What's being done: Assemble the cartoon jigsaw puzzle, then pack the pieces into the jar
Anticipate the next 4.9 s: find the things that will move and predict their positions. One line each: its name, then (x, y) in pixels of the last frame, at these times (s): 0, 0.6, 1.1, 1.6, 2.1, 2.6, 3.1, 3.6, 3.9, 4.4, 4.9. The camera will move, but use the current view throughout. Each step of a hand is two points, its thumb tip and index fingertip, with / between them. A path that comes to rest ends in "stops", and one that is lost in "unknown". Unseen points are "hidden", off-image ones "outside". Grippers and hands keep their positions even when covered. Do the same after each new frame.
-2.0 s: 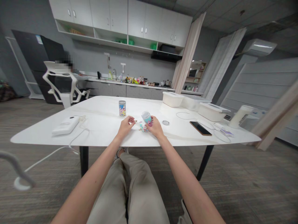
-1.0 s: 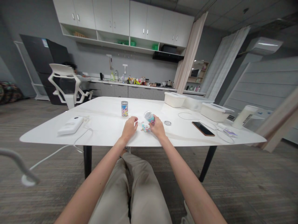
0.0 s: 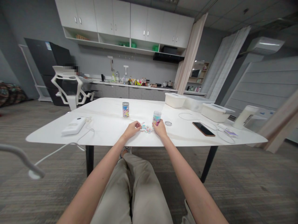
clear plastic jar with cartoon label: (157, 118) (148, 122) (146, 124) (154, 117) (155, 117) (150, 120) (146, 121) (149, 119) (158, 117) stops
left hand: (141, 127)/(141, 127) (141, 122)/(139, 123) (140, 121)/(139, 123) (144, 130)/(143, 129) (142, 130)/(142, 130) (140, 122)/(139, 122) (138, 121)/(140, 121) (137, 121)/(139, 119) (146, 131)/(148, 128) (144, 131)/(145, 130) (143, 131)/(144, 129)
right hand: (153, 123)/(157, 119) (152, 126)/(151, 118) (149, 126)/(148, 119) (152, 121)/(157, 118) (152, 122)/(157, 119) (149, 125)/(152, 119) (149, 126)/(148, 119) (150, 124)/(152, 117) (154, 122)/(160, 118) (154, 124)/(151, 121) (150, 128)/(146, 128)

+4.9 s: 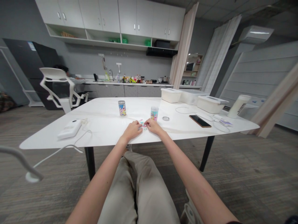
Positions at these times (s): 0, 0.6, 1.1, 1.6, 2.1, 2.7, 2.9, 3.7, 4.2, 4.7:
clear plastic jar with cartoon label: (154, 113) (154, 113) (154, 113) (154, 113) (154, 113) (154, 113) (154, 113) (154, 114) (150, 115) (145, 121)
left hand: (141, 128)/(142, 126) (140, 127)/(141, 126) (140, 127)/(140, 126) (140, 127)/(142, 127) (141, 127)/(142, 125) (142, 127)/(141, 120) (142, 128)/(142, 124) (140, 127)/(140, 127) (139, 127)/(142, 125) (138, 122)/(137, 121)
right hand: (148, 124)/(144, 125) (148, 124)/(145, 123) (148, 124)/(145, 124) (145, 125)/(143, 124) (145, 125)/(143, 124) (144, 119)/(142, 120) (154, 104)/(152, 105) (151, 115)/(156, 110) (149, 119)/(152, 111) (147, 124)/(143, 117)

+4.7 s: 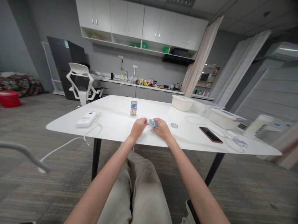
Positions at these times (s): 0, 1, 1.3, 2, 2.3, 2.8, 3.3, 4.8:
clear plastic jar with cartoon label: (154, 124) (163, 120) (164, 120) (156, 121) (154, 124) (165, 120) stops
left hand: (147, 124)/(147, 124) (149, 131)/(150, 131) (149, 131)/(150, 130) (148, 123)/(149, 123) (148, 124)/(151, 123) (152, 134)/(154, 134) (150, 132)/(151, 131) (150, 132)/(150, 131)
right hand: (155, 127)/(153, 121) (161, 120)/(166, 114) (161, 120)/(165, 118) (156, 125)/(157, 118) (154, 128)/(153, 120) (163, 120)/(167, 118) (157, 128)/(154, 126) (153, 132)/(152, 131)

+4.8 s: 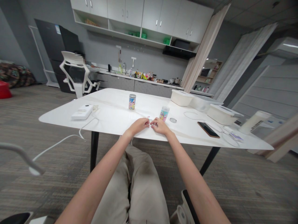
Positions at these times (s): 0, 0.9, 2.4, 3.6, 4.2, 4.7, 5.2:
right hand: (152, 126)/(150, 125) (151, 126)/(149, 125) (152, 121)/(149, 120) (150, 125)/(147, 122) (148, 124)/(147, 120) (168, 105)/(165, 103) (157, 120)/(154, 119)

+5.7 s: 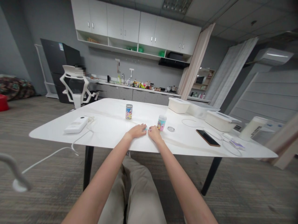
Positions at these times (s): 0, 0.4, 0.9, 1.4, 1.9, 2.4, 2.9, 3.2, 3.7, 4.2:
clear plastic jar with cartoon label: (162, 123) (162, 123) (162, 123) (162, 123) (157, 123) (151, 127) (158, 121) (157, 123) (154, 124) (150, 125)
left hand: (145, 132)/(147, 128) (143, 132)/(145, 132) (143, 132)/(144, 132) (142, 130)/(144, 130) (141, 128)/(144, 128) (145, 128)/(147, 129) (147, 135)/(148, 133) (147, 135)/(148, 132) (143, 126)/(145, 125) (139, 126)/(145, 125)
right hand: (150, 130)/(148, 128) (149, 131)/(147, 130) (154, 122)/(152, 118) (162, 116)/(168, 113) (154, 127)/(158, 119) (153, 130)/(150, 123) (154, 124)/(160, 117) (153, 125)/(159, 119) (154, 128)/(155, 120) (150, 130)/(150, 121)

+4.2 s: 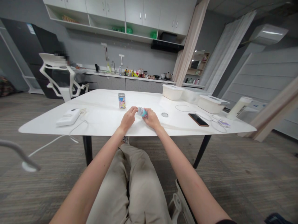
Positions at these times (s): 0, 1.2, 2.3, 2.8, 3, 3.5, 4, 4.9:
clear plastic jar with cartoon label: (143, 113) (136, 110) (140, 113) stops
round silver jar lid: (164, 114) hidden (148, 115) (151, 111) (152, 105) (146, 103) (141, 103) (140, 105)
left hand: (133, 114)/(139, 113) (140, 115)/(135, 108) (141, 120)/(140, 117) stops
right hand: (144, 117)/(144, 109) (159, 115)/(161, 110) (148, 119)/(147, 118) (152, 108)/(150, 106) (155, 102)/(151, 101) (145, 97)/(146, 96) (142, 100)/(139, 101) (137, 104)/(135, 106)

